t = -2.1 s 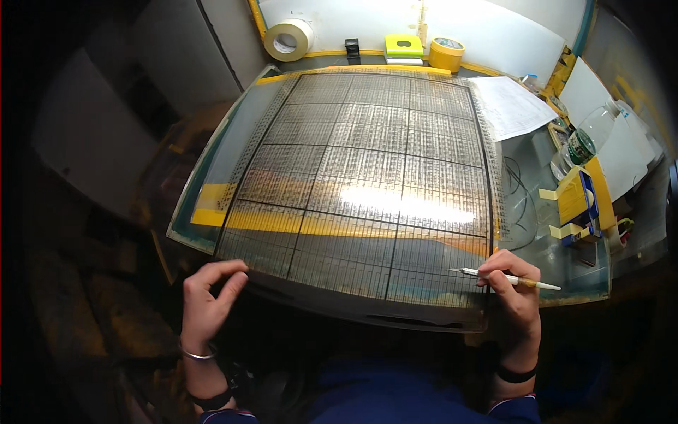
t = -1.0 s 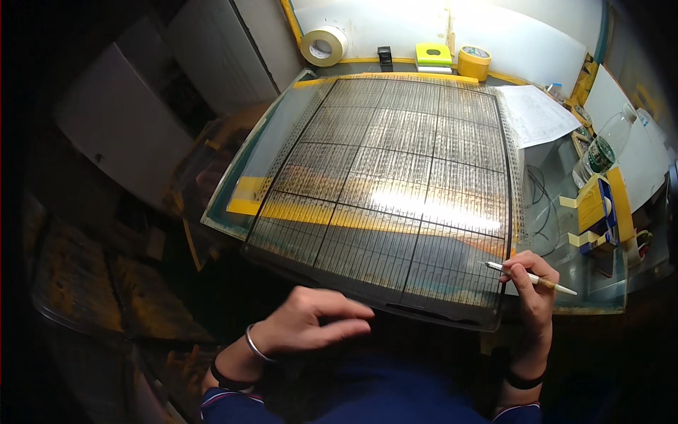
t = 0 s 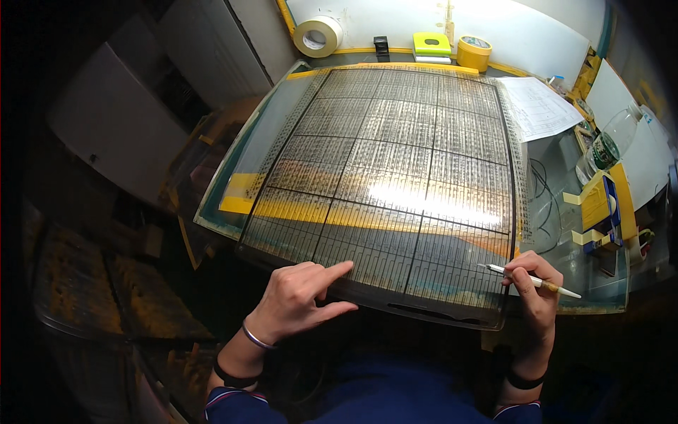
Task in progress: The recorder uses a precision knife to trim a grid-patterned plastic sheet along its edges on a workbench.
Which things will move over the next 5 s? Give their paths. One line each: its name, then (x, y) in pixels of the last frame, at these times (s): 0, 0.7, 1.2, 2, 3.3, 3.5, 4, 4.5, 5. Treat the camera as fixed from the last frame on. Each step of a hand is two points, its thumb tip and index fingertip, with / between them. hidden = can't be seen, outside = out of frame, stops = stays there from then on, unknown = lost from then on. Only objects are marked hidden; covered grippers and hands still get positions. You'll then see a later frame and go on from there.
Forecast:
white precision knife: (532, 280) (531, 279) (531, 280) (532, 279) (469, 276) stops
left hand: (350, 303)/(349, 268) (347, 297)/(350, 264) (346, 296)/(349, 264) (342, 293)/(346, 271) (391, 296)/(396, 285) stops
right hand: (512, 271)/(507, 269) (511, 271)/(506, 269) (511, 271)/(506, 269) (514, 269)/(508, 269) (428, 269)/(428, 263) stops

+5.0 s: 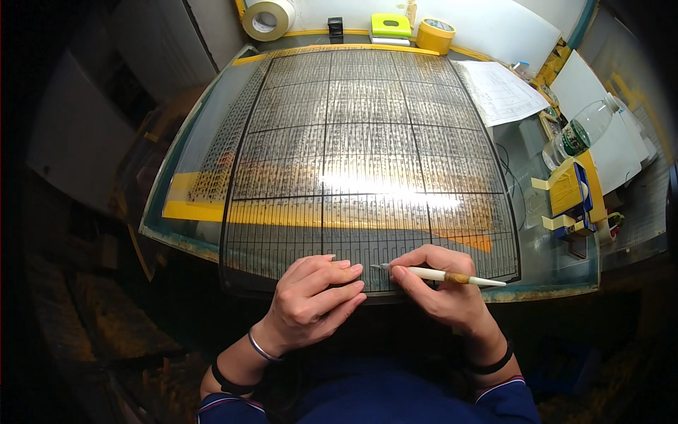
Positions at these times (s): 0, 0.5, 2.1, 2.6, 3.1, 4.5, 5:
white precision knife: (441, 276) (441, 276) (441, 276) (439, 273) (439, 274) (460, 270) (494, 290)
right hand: (395, 270)/(395, 265) (394, 271)/(395, 266) (394, 272)/(394, 268) (393, 268)/(393, 264) (393, 269)/(395, 265) (414, 256)/(411, 252) (467, 269)/(467, 262)

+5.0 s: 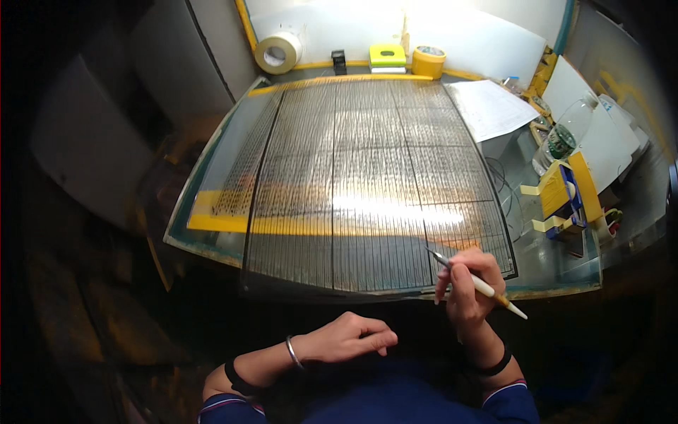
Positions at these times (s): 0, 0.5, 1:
white precision knife: (480, 285) (553, 261) (541, 261)
clear plastic sheet with black grid: (373, 180) (329, 186) (305, 187)
left hand: (387, 336)/(389, 341) (222, 260)/(238, 263) (242, 279)/(253, 274)
right hand: (453, 267)/(453, 261) (538, 240)/(532, 239) (523, 243)/(519, 242)

